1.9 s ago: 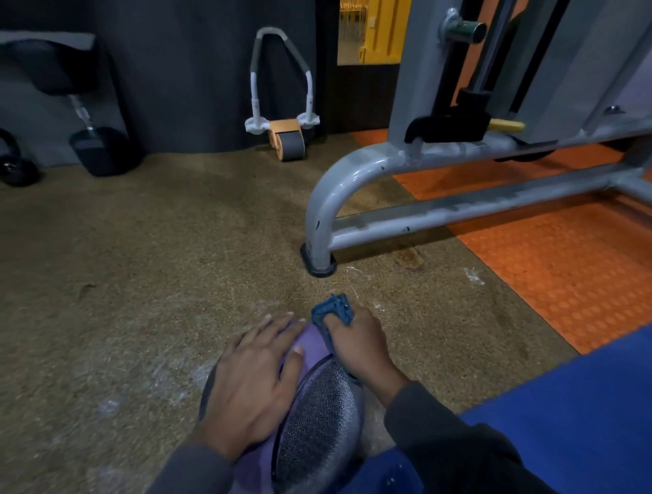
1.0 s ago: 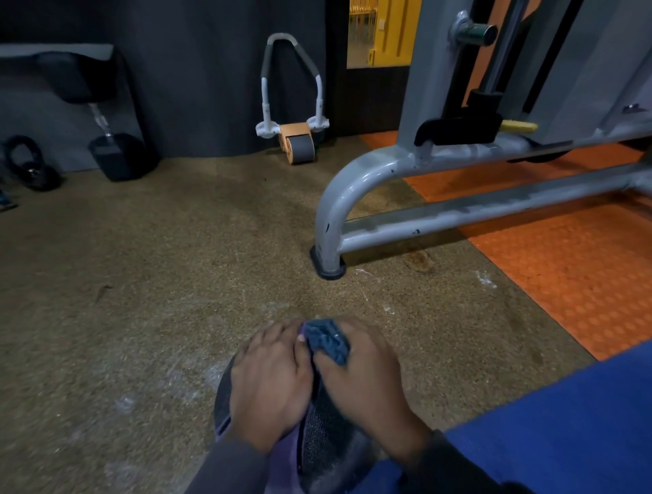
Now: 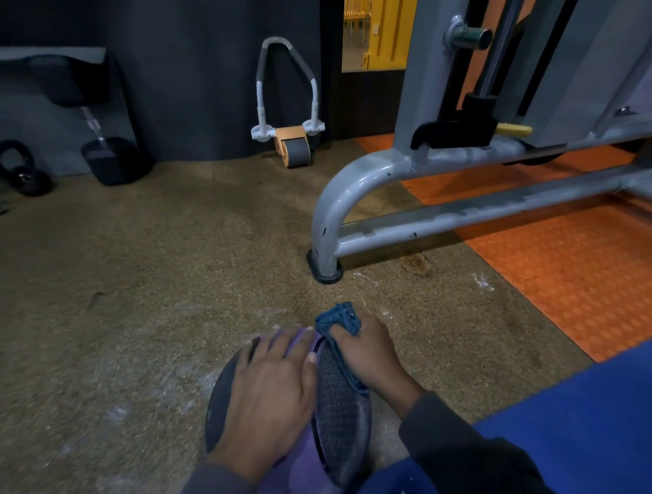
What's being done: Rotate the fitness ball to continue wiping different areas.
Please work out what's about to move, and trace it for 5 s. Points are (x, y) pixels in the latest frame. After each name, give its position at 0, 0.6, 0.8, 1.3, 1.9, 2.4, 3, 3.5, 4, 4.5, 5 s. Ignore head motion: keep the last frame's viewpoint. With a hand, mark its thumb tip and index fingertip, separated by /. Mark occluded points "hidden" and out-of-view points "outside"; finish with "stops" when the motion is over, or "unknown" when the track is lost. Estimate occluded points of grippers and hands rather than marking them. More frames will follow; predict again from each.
purple and black medicine ball: (290, 416) (287, 417) (284, 415) (280, 416) (281, 412) (282, 416) (277, 417) (275, 417) (276, 421) (274, 424) (278, 426)
blue cleaning cloth: (338, 323) (338, 324) (341, 329) (330, 332) (322, 316) (291, 347) (296, 334) (280, 342) (280, 350) (279, 360) (283, 358)
left hand: (312, 351)/(313, 323) (290, 344)/(290, 325) (281, 347)/(284, 327) (277, 347)/(277, 326) (278, 344)/(281, 326) (262, 352)/(269, 332) (257, 350)/(259, 328) (244, 349)/(252, 331) (259, 364)/(262, 337) (249, 357)/(254, 330) (263, 362)/(262, 334)
right hand: (330, 325)/(335, 338) (330, 330)/(335, 343) (333, 336)/(340, 349) (321, 337)/(327, 340) (312, 320)/(318, 333) (282, 357)/(285, 336) (288, 344)/(293, 334) (273, 353)/(276, 334) (269, 363)/(279, 349) (267, 375)/(267, 341) (271, 372)/(274, 347)

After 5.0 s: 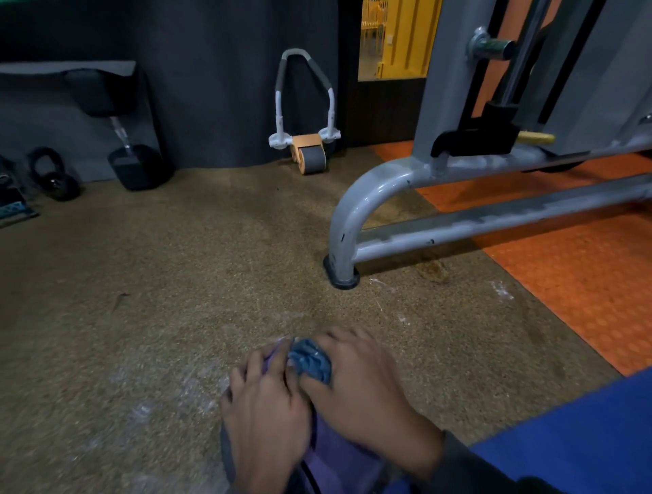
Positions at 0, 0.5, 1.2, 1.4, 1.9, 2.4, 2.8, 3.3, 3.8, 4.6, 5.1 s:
purple and black medicine ball: (304, 428) (308, 426) (310, 424) (310, 421) (312, 418) (309, 411) (301, 401) (303, 396) (294, 388) (300, 405) (306, 429)
blue cleaning cloth: (310, 361) (317, 358) (335, 322) (338, 344) (337, 347) (350, 345) (349, 334) (364, 340) (356, 342) (342, 363) (344, 357)
left hand: (289, 364)/(287, 336) (298, 359)/(294, 334) (296, 361)/(289, 334) (301, 357)/(296, 331) (300, 358)/(293, 331) (291, 354)/(289, 329) (282, 353)/(276, 327) (311, 346)/(298, 318) (295, 347)/(285, 312) (305, 353)/(291, 323) (300, 358)/(291, 335)
right hand: (299, 373)/(300, 349) (308, 367)/(313, 349) (327, 323)/(337, 333) (327, 352)/(332, 340) (329, 355)/(333, 343) (341, 353)/(344, 349) (338, 338)/(338, 345) (354, 340)/(351, 349) (336, 348)/(338, 350) (330, 386)/(322, 350) (335, 367)/(331, 347)

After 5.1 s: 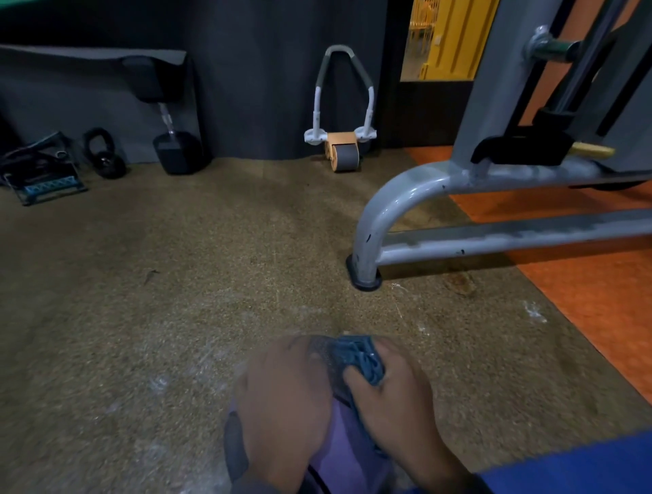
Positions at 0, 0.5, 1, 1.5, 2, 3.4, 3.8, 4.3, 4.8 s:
purple and black medicine ball: (312, 426) (307, 427) (313, 432) (311, 431) (278, 432) (270, 443) stops
blue cleaning cloth: (358, 359) (354, 372) (335, 338) (361, 342) (354, 415) (349, 404) (355, 384) stops
left hand: (314, 354)/(306, 329) (302, 356)/(296, 335) (304, 362)/(310, 341) (301, 358)/(302, 338) (311, 342)/(297, 344) (272, 352)/(269, 342) (274, 349)/(272, 349) (275, 354)/(273, 346) (290, 351)/(291, 343)
right hand: (348, 368)/(345, 347) (344, 385)/(340, 351) (327, 341)/(333, 339) (354, 343)/(360, 355) (339, 422)/(338, 380) (335, 414)/(336, 377) (347, 391)/(346, 372) (348, 372)/(341, 377) (347, 374)/(346, 387)

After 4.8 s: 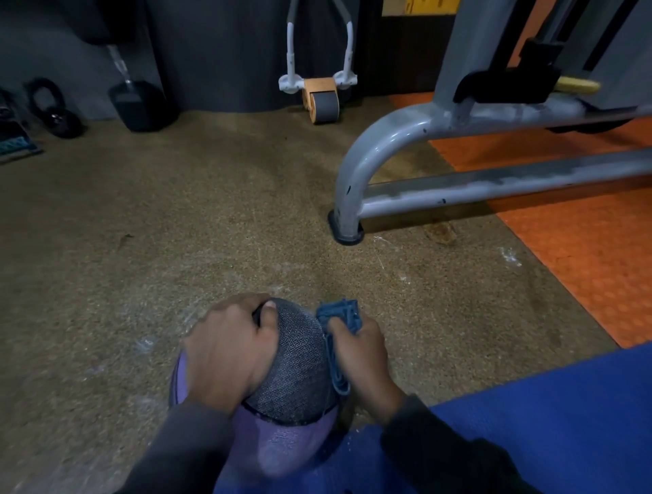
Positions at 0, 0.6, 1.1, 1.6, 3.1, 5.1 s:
purple and black medicine ball: (257, 388) (251, 396) (249, 400) (252, 401) (256, 407) hidden
blue cleaning cloth: (337, 326) (304, 327) (306, 338) (320, 340) (298, 314) hidden
left hand: (268, 302)/(270, 295) (262, 316)/(267, 308) (270, 326)/(256, 312) (279, 335)/(272, 317) (284, 364)/(284, 335) unknown
right hand: (328, 321)/(327, 333) (296, 331)/(298, 319) (292, 350)/(297, 317) (306, 345)/(307, 337) (287, 322)/(288, 316) unknown

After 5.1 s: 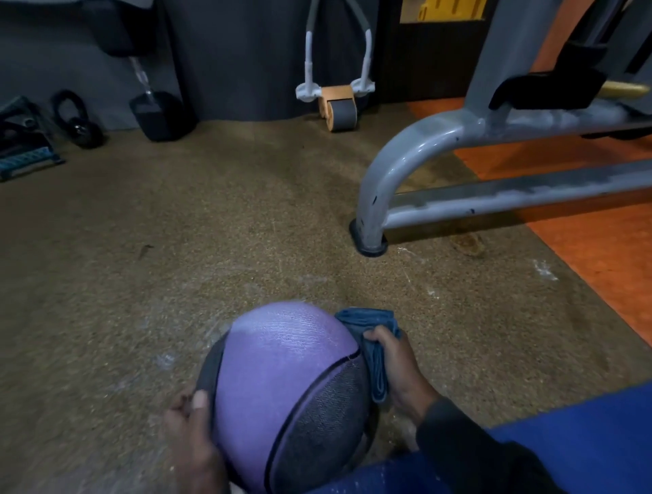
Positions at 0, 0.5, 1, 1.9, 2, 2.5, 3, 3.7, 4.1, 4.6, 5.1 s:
purple and black medicine ball: hidden (297, 399) (299, 402) (301, 408) (301, 408) (306, 412) (311, 413) (311, 410) (306, 412) stops
blue cleaning cloth: hidden (330, 370) (323, 352) (369, 334) (337, 343) (353, 348) (374, 323) (334, 370) (367, 328) (361, 315) (355, 307)

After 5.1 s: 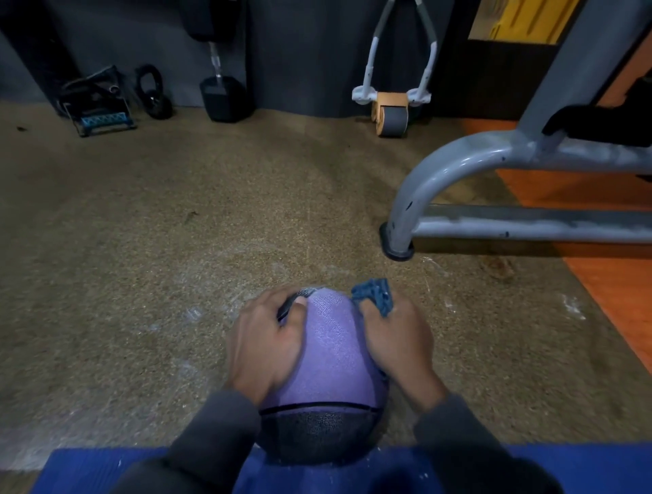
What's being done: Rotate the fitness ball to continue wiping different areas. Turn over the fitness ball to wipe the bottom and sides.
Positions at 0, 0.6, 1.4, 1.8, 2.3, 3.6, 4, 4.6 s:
purple and black medicine ball: (312, 376) (311, 374) (301, 379) (309, 384) (309, 392) (321, 392) (318, 390) (316, 386)
blue cleaning cloth: (373, 295) (360, 293) (309, 323) (371, 304) (361, 297) (336, 324) (335, 324) (352, 297)
left hand: (301, 298)/(301, 283) (303, 293)/(306, 280) (296, 311)/(308, 293) (311, 308)/(317, 292) (308, 323)/(315, 301) (300, 324)/(316, 306) (298, 322)/(315, 304) (294, 322)/(313, 305)
right hand: (364, 295)/(371, 310) (350, 293)/(355, 292) (294, 332)/(301, 295) (362, 303)/(365, 314) (352, 300)/(361, 310) (331, 329)/(332, 303) (326, 329)/(327, 304) (342, 299)/(354, 311)

